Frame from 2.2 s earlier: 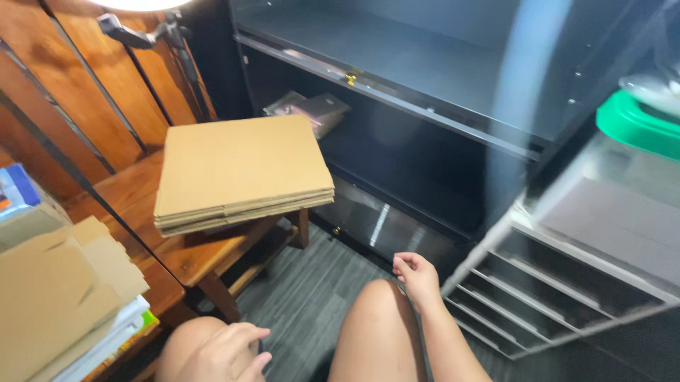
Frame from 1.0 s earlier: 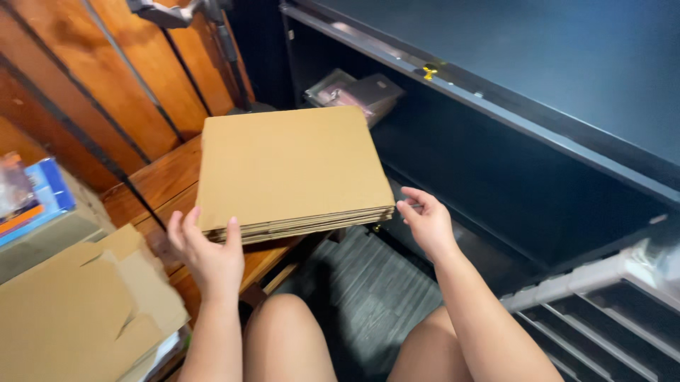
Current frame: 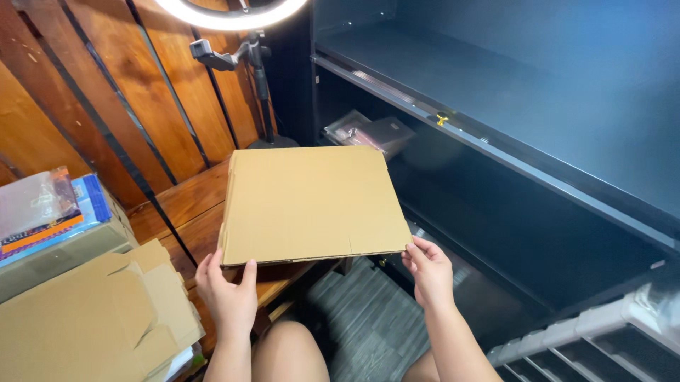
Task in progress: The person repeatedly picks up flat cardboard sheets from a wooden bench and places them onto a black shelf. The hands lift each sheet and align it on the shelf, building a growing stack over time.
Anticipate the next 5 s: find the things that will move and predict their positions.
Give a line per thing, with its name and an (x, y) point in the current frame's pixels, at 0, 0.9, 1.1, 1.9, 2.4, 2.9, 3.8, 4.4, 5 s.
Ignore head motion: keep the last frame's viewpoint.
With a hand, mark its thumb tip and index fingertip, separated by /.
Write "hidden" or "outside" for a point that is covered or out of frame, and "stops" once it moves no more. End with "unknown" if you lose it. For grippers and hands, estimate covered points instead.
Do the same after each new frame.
flat brown cardboard sheet: (312, 202) (313, 203) (313, 209) (447, 107) (566, 116) (579, 121) (588, 126) (598, 127) (597, 128)
left hand: (251, 263)/(220, 252) (248, 263)/(222, 251) (239, 270)/(213, 259) (342, 166)/(304, 138) (467, 109)/(440, 91) (473, 108)/(450, 93) (481, 120)/(476, 111) (472, 146)/(482, 119) (473, 148)/(477, 123)
right hand: (409, 245)/(411, 238) (410, 247)/(413, 235) (409, 251)/(412, 239) (599, 209)/(605, 188) outside (654, 197)/(679, 187) (657, 202)/(668, 196) (616, 214)/(665, 194) (613, 209)/(664, 192)

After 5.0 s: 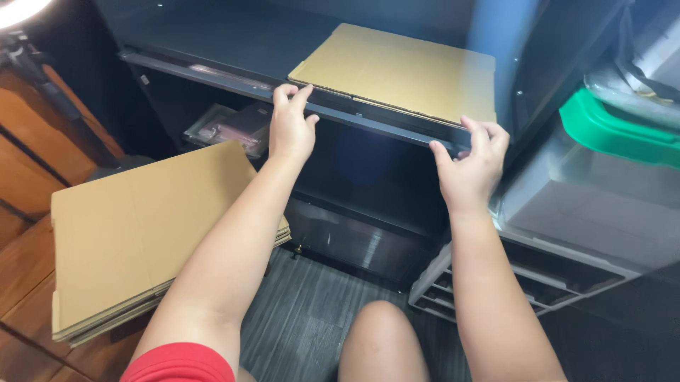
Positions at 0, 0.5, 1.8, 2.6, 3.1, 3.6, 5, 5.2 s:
flat brown cardboard sheet: (404, 73) (391, 81) (391, 81) (391, 81) (391, 81) (391, 81) hidden hidden
flat brown cardboard sheet: (152, 229) (152, 229) (135, 240) (123, 261) (58, 227) (338, 83) (405, 72) (404, 72)
left hand: (313, 118)/(308, 92) (172, 242)/(162, 234) (63, 334)/(43, 333) (36, 362)/(9, 359) outside (215, 98)/(202, 82) (308, 80)/(301, 66) (308, 84)/(302, 71)
right hand: (437, 144)/(465, 119) (309, 204)/(307, 194) (283, 223)/(284, 218) (283, 236)/(284, 223) (320, 204)/(320, 183) (486, 130)/(491, 114) (494, 132)/(490, 142) (489, 129)/(479, 132)

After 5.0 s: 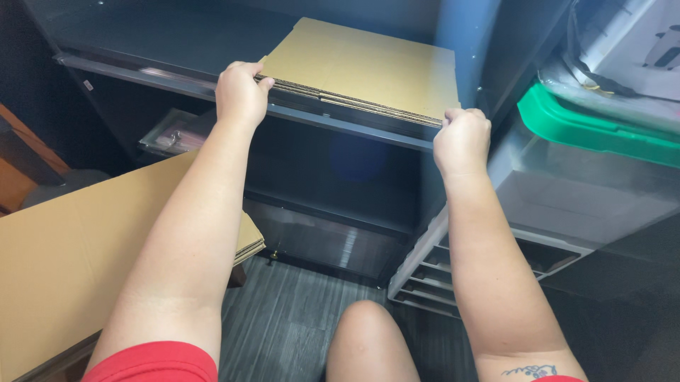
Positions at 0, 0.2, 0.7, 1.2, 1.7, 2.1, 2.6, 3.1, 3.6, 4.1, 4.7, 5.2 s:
flat brown cardboard sheet: (367, 70) (365, 70) (365, 71) (366, 72) (283, 99) stops
flat brown cardboard sheet: (96, 260) (96, 260) (96, 260) (96, 260) (96, 260) (96, 260) (91, 264) (90, 269) (101, 274) (109, 278) (42, 239) (296, 72)
left hand: (268, 79)/(259, 65) (268, 84)/(261, 70) (264, 86)/(259, 75) (263, 99)/(254, 62) (124, 259)/(102, 247) (58, 378)/outside (58, 375)/outside outside outside outside outside (165, 110)/(140, 92)
right hand: (455, 127)/(451, 137) (450, 124)/(441, 128) (442, 129)/(445, 117) (439, 131)/(442, 121) (319, 178)/(313, 167) (250, 262)/(253, 233) (249, 261)/(252, 236) (254, 262)/(255, 241) (268, 250)/(275, 236) (270, 257)/(271, 238) (297, 211)/(296, 180) (435, 118)/(444, 97)

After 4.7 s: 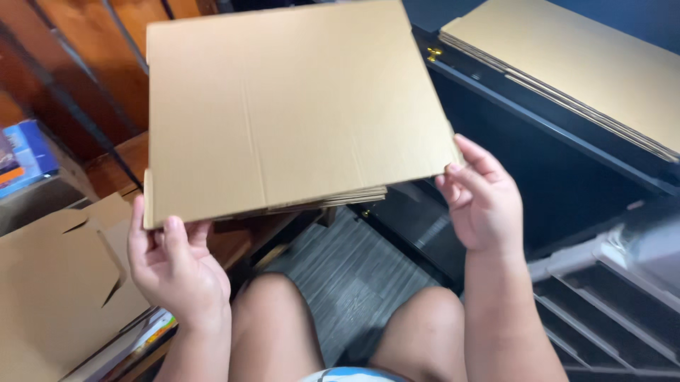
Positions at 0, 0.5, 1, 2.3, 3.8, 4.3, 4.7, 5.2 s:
flat brown cardboard sheet: (292, 106) (551, 28) (629, 35) (643, 45) (666, 40) (488, 50) stops
left hand: (174, 221)/(138, 200) (377, 38)/(362, 17) (464, 12)/(459, 5) (460, 45)/(461, 25) (452, 41)/(457, 32) (452, 59)/(450, 30) (278, 180)/(262, 166) (221, 221)/(180, 213)
right hand: (450, 168)/(457, 140) (656, 123)/(677, 103) (668, 124)/outside (639, 139)/(656, 132) (645, 135)/(654, 135) (635, 139)/(674, 119) (460, 155)/(465, 142) (372, 205)/(381, 184)

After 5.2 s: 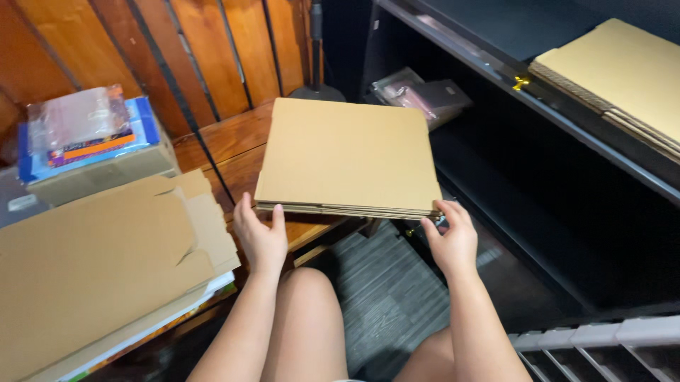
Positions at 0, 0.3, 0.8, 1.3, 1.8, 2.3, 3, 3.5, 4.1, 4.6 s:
flat brown cardboard sheet: (348, 154) (348, 154) (346, 152) (350, 166) (353, 167) (355, 169) (378, 115) (594, 68) outside outside
left hand: (279, 208)/(246, 194) (281, 208)/(253, 193) (281, 209)/(251, 190) (284, 229)/(259, 217) (278, 229)/(256, 211) (272, 226)/(256, 210) (246, 180)/(226, 161) (445, 75)/(432, 56) (571, 36)/(564, 24) (568, 49)/(559, 40)
right hand: (424, 220)/(437, 201) (423, 219)/(439, 201) (422, 220)/(437, 201) (441, 225)/(452, 212) (448, 226)/(455, 215) (457, 221)/(463, 209) (532, 194)/(536, 173) outside outside outside

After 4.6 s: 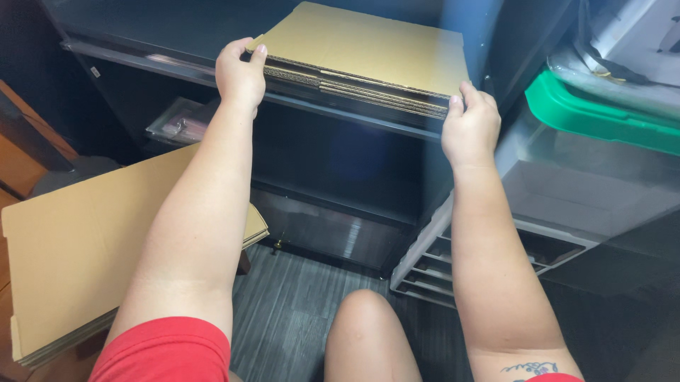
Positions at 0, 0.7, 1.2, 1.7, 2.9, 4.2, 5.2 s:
flat brown cardboard sheet: (370, 49) (373, 53) (372, 51) (370, 53) (282, 70) stops
flat brown cardboard sheet: (106, 242) (106, 242) (106, 242) (106, 242) (120, 237) (127, 258) (64, 263)
left hand: (259, 47)/(251, 40) (262, 58)/(264, 52) (256, 65)/(264, 56) (263, 88)/(257, 48) (49, 357)/outside outside outside
right hand: (457, 98)/(462, 83) (452, 110)/(452, 99) (453, 114)/(454, 99) (453, 117)/(455, 97) (257, 234)/(264, 215) (282, 243)/(290, 239) (262, 226)/(258, 211)

